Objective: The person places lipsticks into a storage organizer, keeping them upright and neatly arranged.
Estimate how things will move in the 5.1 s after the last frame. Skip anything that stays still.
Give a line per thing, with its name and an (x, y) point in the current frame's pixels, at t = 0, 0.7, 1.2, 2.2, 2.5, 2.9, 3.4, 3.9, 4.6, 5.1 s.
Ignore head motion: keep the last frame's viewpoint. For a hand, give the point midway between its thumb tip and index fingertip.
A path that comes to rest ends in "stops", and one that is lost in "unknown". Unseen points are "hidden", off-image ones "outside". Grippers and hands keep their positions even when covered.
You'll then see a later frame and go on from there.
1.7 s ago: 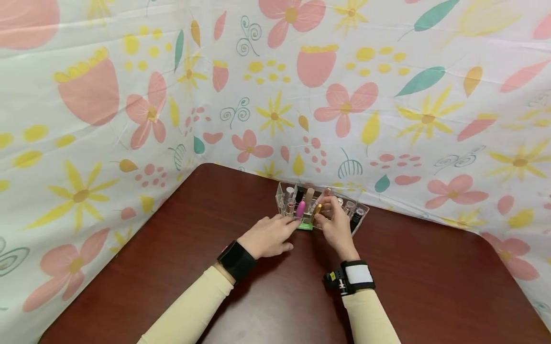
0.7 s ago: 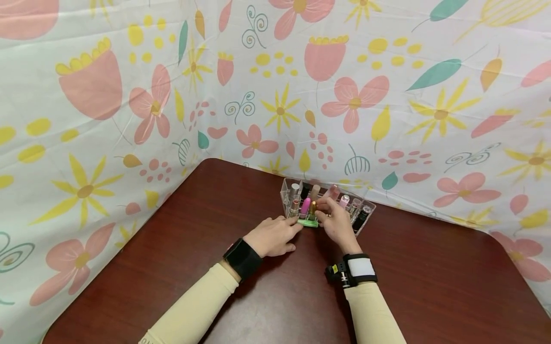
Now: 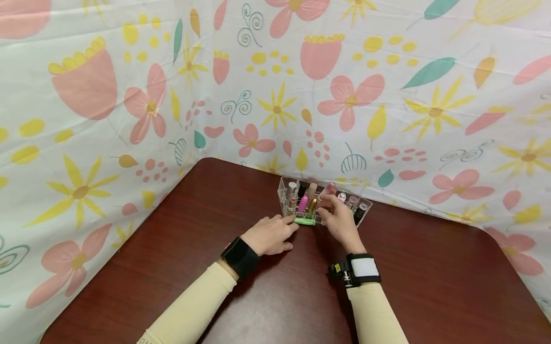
green lip balm tube: (306, 222) (306, 222) (308, 227) (305, 239) (318, 219) (335, 213) (342, 222) (344, 225) (338, 221) (338, 222)
left hand: (304, 238) (306, 237) (306, 236) (306, 237) (317, 219) (334, 214) (337, 218) (338, 219) (340, 202) (355, 224)
right hand: (328, 203) (332, 218) (322, 229) (321, 244) (335, 227) (362, 223) (366, 235) (365, 239) (351, 234) (345, 236)

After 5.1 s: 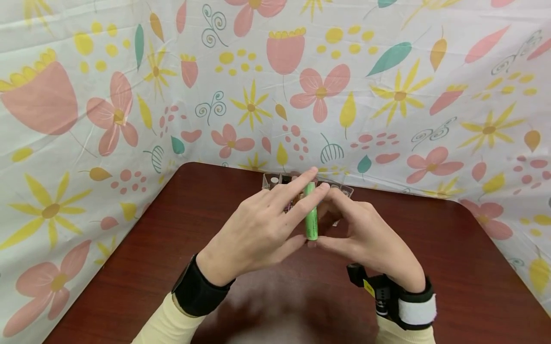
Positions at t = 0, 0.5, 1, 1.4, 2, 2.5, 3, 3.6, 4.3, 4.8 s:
green lip balm tube: (311, 211) (310, 211) (308, 212) (304, 211) (317, 194) (314, 195) (308, 197) (304, 201) stops
left hand: (325, 211) (321, 201) (321, 199) (314, 195) (291, 201) (287, 212) (286, 226) stops
right hand: (319, 223) (322, 214) (320, 196) (315, 190) (326, 186) (326, 187) (319, 191) stops

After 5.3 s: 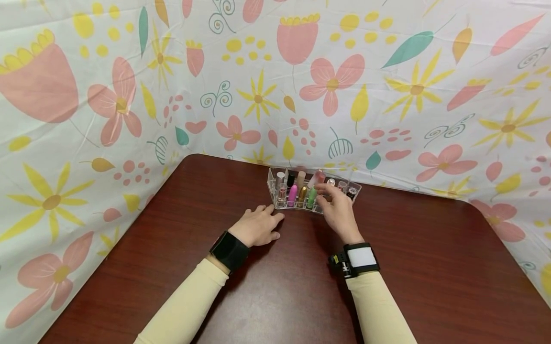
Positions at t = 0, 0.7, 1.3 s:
right hand: (325, 191) (329, 174) (326, 177)

